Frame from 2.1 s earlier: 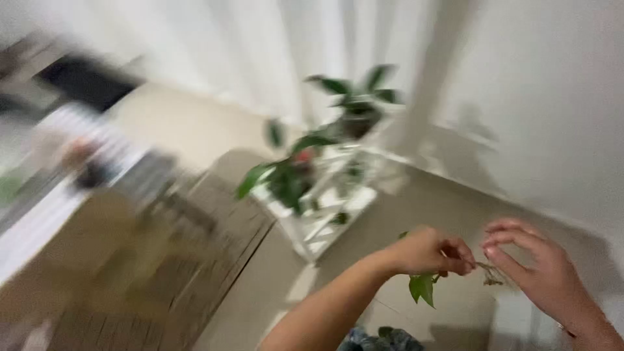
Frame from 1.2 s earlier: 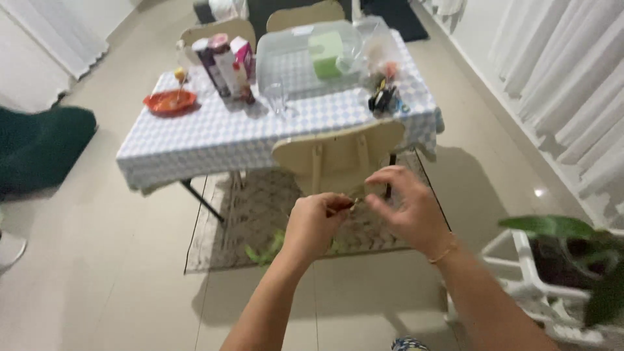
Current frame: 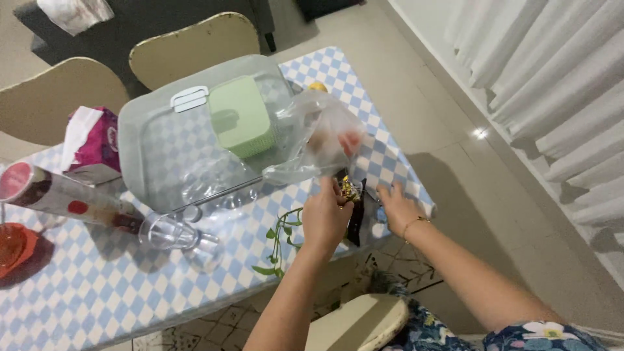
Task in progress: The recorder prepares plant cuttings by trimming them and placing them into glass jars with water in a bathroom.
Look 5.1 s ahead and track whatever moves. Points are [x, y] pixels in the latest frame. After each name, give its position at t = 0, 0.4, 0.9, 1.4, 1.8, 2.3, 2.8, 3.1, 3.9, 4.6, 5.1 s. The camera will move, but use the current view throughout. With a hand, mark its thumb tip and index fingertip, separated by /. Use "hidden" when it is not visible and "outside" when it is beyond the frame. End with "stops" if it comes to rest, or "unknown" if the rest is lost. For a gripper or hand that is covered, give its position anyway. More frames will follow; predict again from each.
leafy pothos cutting: [285, 239] [312, 223] [322, 223] [328, 230] [328, 233] [327, 235] [322, 240] [312, 231] [314, 230] outside outside
blue-handled scissors: [379, 209] [387, 207] [405, 207] [405, 198] [409, 200] [407, 205] [404, 214] [409, 184] [376, 169] hidden hidden
small brown stem piece: hidden hidden hidden hidden hidden hidden [389, 192] [389, 192] hidden hidden outside
left hand: [350, 205]/[335, 191] [363, 185]/[351, 176] [365, 182]/[352, 174] [377, 187]/[366, 179] [380, 190]/[367, 182] [378, 195]/[365, 183] [371, 201]/[362, 191] [355, 191]/[345, 181] [276, 211]/[260, 209] outside outside
right hand: [395, 215]/[381, 186] [400, 216]/[401, 189] [410, 216]/[403, 197] [406, 210]/[399, 201] [412, 211]/[400, 204] [411, 218]/[408, 213] [409, 225]/[402, 218] [406, 207]/[410, 186] [381, 199]/[383, 193] outside outside

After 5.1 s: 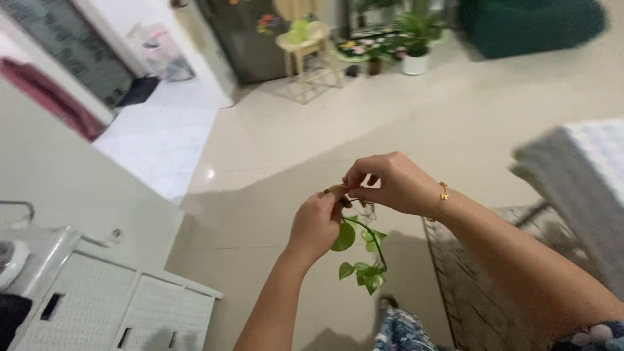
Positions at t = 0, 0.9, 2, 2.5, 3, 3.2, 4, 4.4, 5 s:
leafy pothos cutting: [363, 244] [190, 88] [65, 42] [68, 29] [49, 28] [51, 27] [34, 6] [25, 4] [22, 8]
small brown stem piece: [368, 205] [170, 54] [91, 45] hidden hidden hidden hidden hidden outside
left hand: [335, 207]/[347, 192] [154, 93]/[153, 85] [77, 54]/[74, 54] [75, 38]/[76, 39] [66, 33]/[67, 35] [66, 23]/[68, 25] [44, 6]/[43, 5] [36, 4]/[37, 5] [35, 4]/[37, 5]
right hand: [352, 195]/[353, 188] [170, 52]/[166, 51] [92, 40]/[92, 45] [73, 30]/[73, 32] [62, 28]/[65, 28] [68, 20]/[70, 23] [47, 6]/[49, 7] [35, 0]/[36, 2] outside/[42, 1]

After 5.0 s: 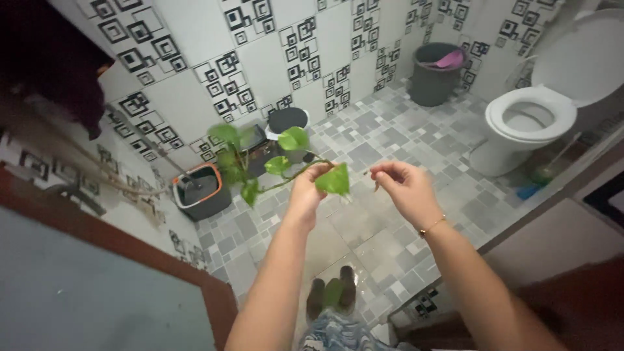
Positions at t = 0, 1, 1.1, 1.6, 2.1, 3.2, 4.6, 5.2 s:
leafy pothos cutting: [279, 166] [325, 128] [321, 132] [349, 119] [353, 132] [289, 115] [266, 86] [252, 67]
small brown stem piece: [374, 181] [372, 184] [371, 184] [377, 185] [370, 202] [309, 120] [302, 81] [275, 59]
left hand: [334, 171]/[339, 168] [362, 157]/[365, 150] [363, 163]/[363, 147] [371, 170]/[369, 166] [356, 183]/[355, 174] [300, 138]/[301, 138] [280, 109]/[280, 109] [259, 82]/[256, 81]
right hand: [376, 175]/[371, 171] [375, 179]/[374, 183] [376, 178]/[375, 183] [379, 181]/[378, 183] [369, 191]/[366, 192] [309, 121]/[312, 119] [305, 79]/[305, 79] [278, 57]/[278, 57]

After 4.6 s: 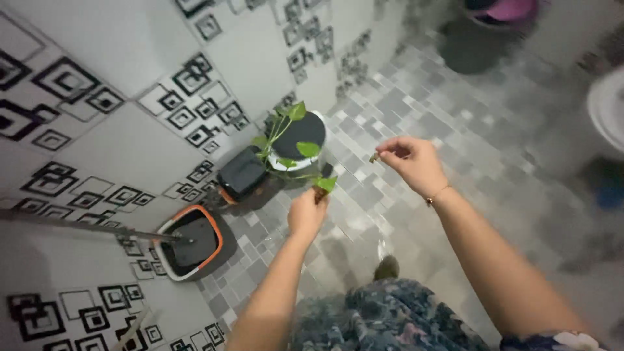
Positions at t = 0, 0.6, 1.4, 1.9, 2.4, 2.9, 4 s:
leafy pothos cutting: [293, 151] [250, 96] [246, 59] [252, 65] [312, 35] [452, 71] outside
small brown stem piece: [374, 156] [293, 83] [315, 93] hidden hidden hidden hidden
left hand: [327, 195]/[323, 190] [270, 127]/[263, 124] [274, 83]/[270, 83] [278, 87]/[274, 89] [330, 67]/[327, 65] [425, 102]/[426, 97] outside
right hand: [381, 155]/[379, 150] [298, 80]/[297, 78] [316, 91]/[318, 92] [309, 121]/[308, 117] [366, 75]/[365, 74] [432, 93]/[444, 81] outside

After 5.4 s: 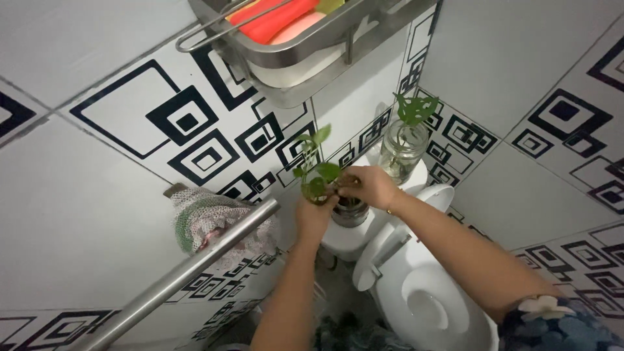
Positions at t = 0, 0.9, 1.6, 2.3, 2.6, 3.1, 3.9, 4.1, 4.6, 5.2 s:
leafy pothos cutting: [320, 174] [330, 187] [340, 188] [340, 207] [339, 200] [343, 202] [295, 294] [254, 329] outside outside
small glass jar with brown contents: [350, 209] [344, 206] [346, 210] [349, 204] [349, 208] [352, 206] [316, 285] [283, 317] outside outside
left hand: [335, 196]/[328, 196] [325, 206]/[321, 197] [328, 202]/[323, 200] [334, 216]/[329, 194] [328, 212]/[321, 192] [352, 233]/[332, 226] [302, 285]/[304, 267] [260, 319]/[275, 297] outside outside
right hand: [340, 193]/[342, 178] [360, 229]/[359, 209] [357, 223]/[346, 204] [365, 208]/[357, 188] [361, 216]/[356, 173] [369, 212]/[359, 183] [335, 279]/[314, 256] [302, 318]/[276, 293] outside outside

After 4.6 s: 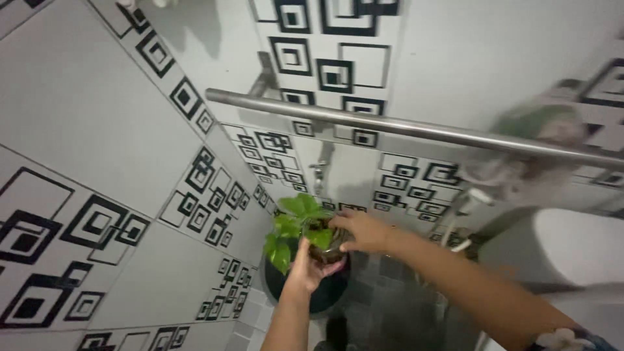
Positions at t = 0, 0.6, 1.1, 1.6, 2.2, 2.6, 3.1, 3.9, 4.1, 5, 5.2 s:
leafy pothos cutting: [295, 229] [268, 221] [268, 221] [268, 221] [268, 221] [285, 248] [295, 263] [275, 248] [252, 235] [423, 322] outside
small glass jar with brown contents: [330, 246] [316, 223] [329, 217] [328, 213] [328, 215] [280, 259] [257, 273] [247, 275] [232, 270] [365, 257] [450, 299]
left hand: [310, 231]/[325, 234] [313, 219]/[298, 220] [323, 213]/[310, 216] [323, 209]/[314, 211] [321, 212]/[311, 213] [271, 261]/[265, 259] [252, 278]/[246, 276] [239, 282]/[234, 280] [221, 274]/[219, 272] [355, 254]/[350, 231] [451, 310]/[428, 255]
right hand: [345, 250]/[333, 225] [329, 183]/[319, 167] [331, 177]/[325, 176] [336, 175]/[322, 171] [316, 171]/[322, 162] [315, 226]/[311, 219] [298, 265]/[299, 251] [271, 241]/[275, 238] [255, 222]/[260, 220] [414, 247]/[423, 242] [495, 323]/[497, 306]

